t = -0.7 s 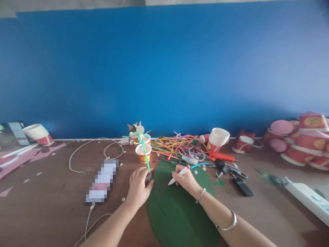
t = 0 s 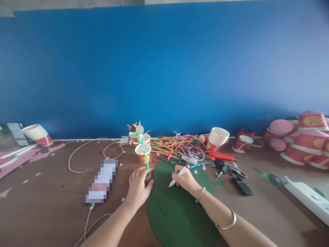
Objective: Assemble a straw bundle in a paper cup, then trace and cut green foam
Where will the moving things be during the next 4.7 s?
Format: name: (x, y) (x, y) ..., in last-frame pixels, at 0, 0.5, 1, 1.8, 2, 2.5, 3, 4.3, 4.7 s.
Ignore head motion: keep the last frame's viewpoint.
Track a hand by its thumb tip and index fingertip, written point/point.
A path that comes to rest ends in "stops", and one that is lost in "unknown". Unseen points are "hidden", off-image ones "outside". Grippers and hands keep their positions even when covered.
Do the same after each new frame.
white marker pen with red end: (179, 176) (179, 176) (182, 169) (179, 170) (170, 165) (168, 173) stops
right hand: (173, 176)/(177, 177) (174, 175)/(178, 177) (176, 163)/(181, 171) (173, 165)/(177, 171) (164, 163)/(165, 167) (161, 172)/(165, 174) (162, 172)/(166, 176) (161, 174)/(165, 176) (163, 172)/(167, 175)

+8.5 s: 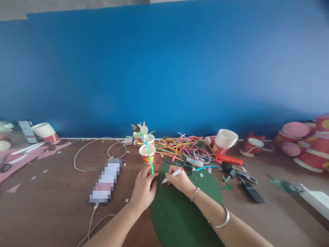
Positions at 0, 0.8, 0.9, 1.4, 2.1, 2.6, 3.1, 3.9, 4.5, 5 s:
white marker pen with red end: (173, 176) (172, 176) (172, 176) (172, 176) (174, 173) (174, 173) (176, 180) (176, 185) stops
right hand: (166, 175)/(171, 178) (166, 175)/(170, 178) (166, 175)/(170, 178) (165, 175)/(170, 178) (168, 171)/(172, 175) (167, 172)/(171, 176) (167, 177)/(171, 181) (168, 183)/(172, 186) stops

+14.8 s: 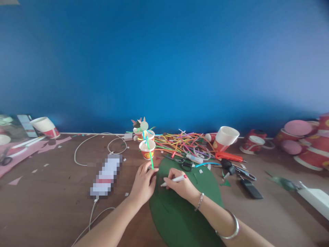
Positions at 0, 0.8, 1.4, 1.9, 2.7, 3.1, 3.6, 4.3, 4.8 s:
white marker pen with red end: (174, 181) (174, 181) (185, 169) (183, 170) (174, 165) stops
left hand: (153, 176)/(159, 171) (153, 176)/(159, 171) (153, 176)/(159, 170) (153, 176)/(159, 171) (154, 178)/(157, 165) stops
right hand: (165, 179)/(170, 182) (166, 179)/(170, 182) (175, 162)/(177, 168) (174, 166)/(178, 170) (166, 163)/(170, 167) (165, 164)/(170, 168) (165, 165)/(169, 169) (166, 164)/(169, 168) (168, 165)/(171, 168)

